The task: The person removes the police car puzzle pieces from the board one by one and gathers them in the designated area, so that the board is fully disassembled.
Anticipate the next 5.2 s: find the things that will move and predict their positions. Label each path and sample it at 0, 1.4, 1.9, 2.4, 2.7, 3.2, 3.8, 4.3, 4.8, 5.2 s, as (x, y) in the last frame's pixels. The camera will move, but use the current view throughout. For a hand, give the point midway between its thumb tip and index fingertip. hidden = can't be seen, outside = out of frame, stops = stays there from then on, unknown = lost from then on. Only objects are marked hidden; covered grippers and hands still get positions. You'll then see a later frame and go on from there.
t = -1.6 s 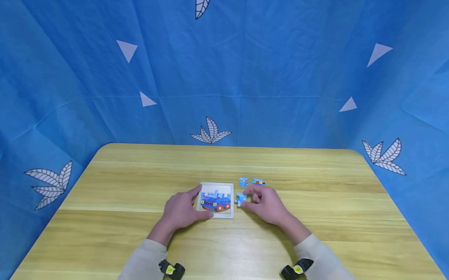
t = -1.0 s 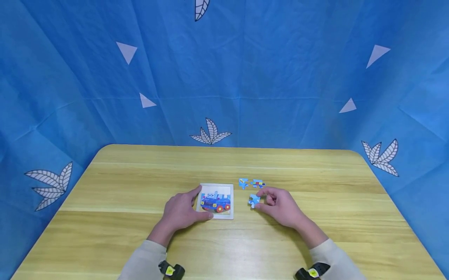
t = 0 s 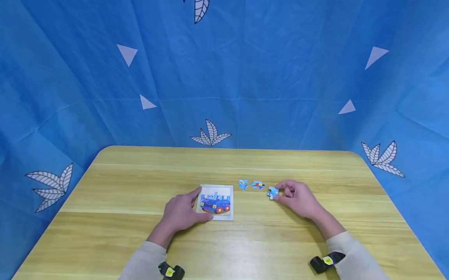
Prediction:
right hand: (275, 192) (274, 185) (273, 186) (264, 192) (257, 195) (243, 197) (224, 194) (215, 191) (212, 193) (211, 196)

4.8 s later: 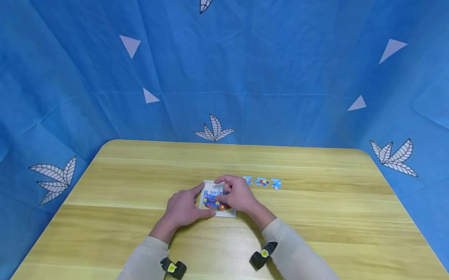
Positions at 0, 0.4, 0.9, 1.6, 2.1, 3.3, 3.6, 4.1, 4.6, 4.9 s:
right hand: (215, 190) (214, 192) (212, 196) stops

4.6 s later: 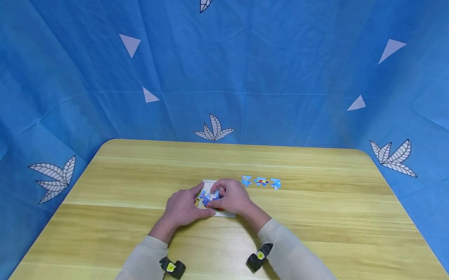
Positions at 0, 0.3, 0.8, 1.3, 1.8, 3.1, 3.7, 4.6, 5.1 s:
blue puzzle piece with car hood: (207, 197) (206, 197) (205, 196) (208, 195) (215, 194) (242, 194) (248, 194) stops
right hand: (211, 199) (211, 198) (208, 198) (210, 197) (217, 195) (245, 195) (250, 195) (249, 193) (234, 197)

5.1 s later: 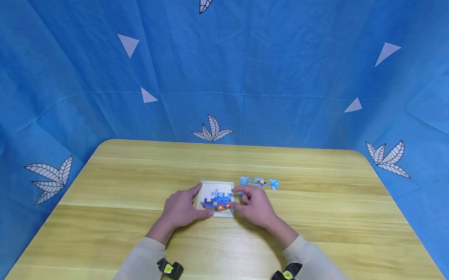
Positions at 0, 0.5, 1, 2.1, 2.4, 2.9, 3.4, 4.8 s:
right hand: (232, 197) (220, 195) (217, 196) (218, 198) (218, 198) (218, 198) stops

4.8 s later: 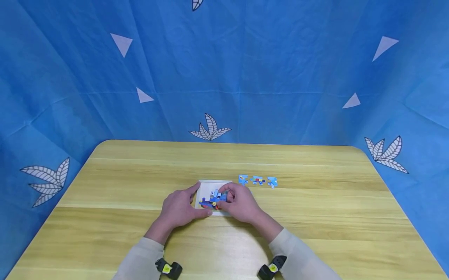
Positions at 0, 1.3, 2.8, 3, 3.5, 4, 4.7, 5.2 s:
blue puzzle piece with windshield and yellow headlight: (217, 198) (239, 203) (258, 194) stops
right hand: (220, 198) (244, 202) (262, 195) (261, 194) (261, 194) (256, 197) (240, 201) (230, 199)

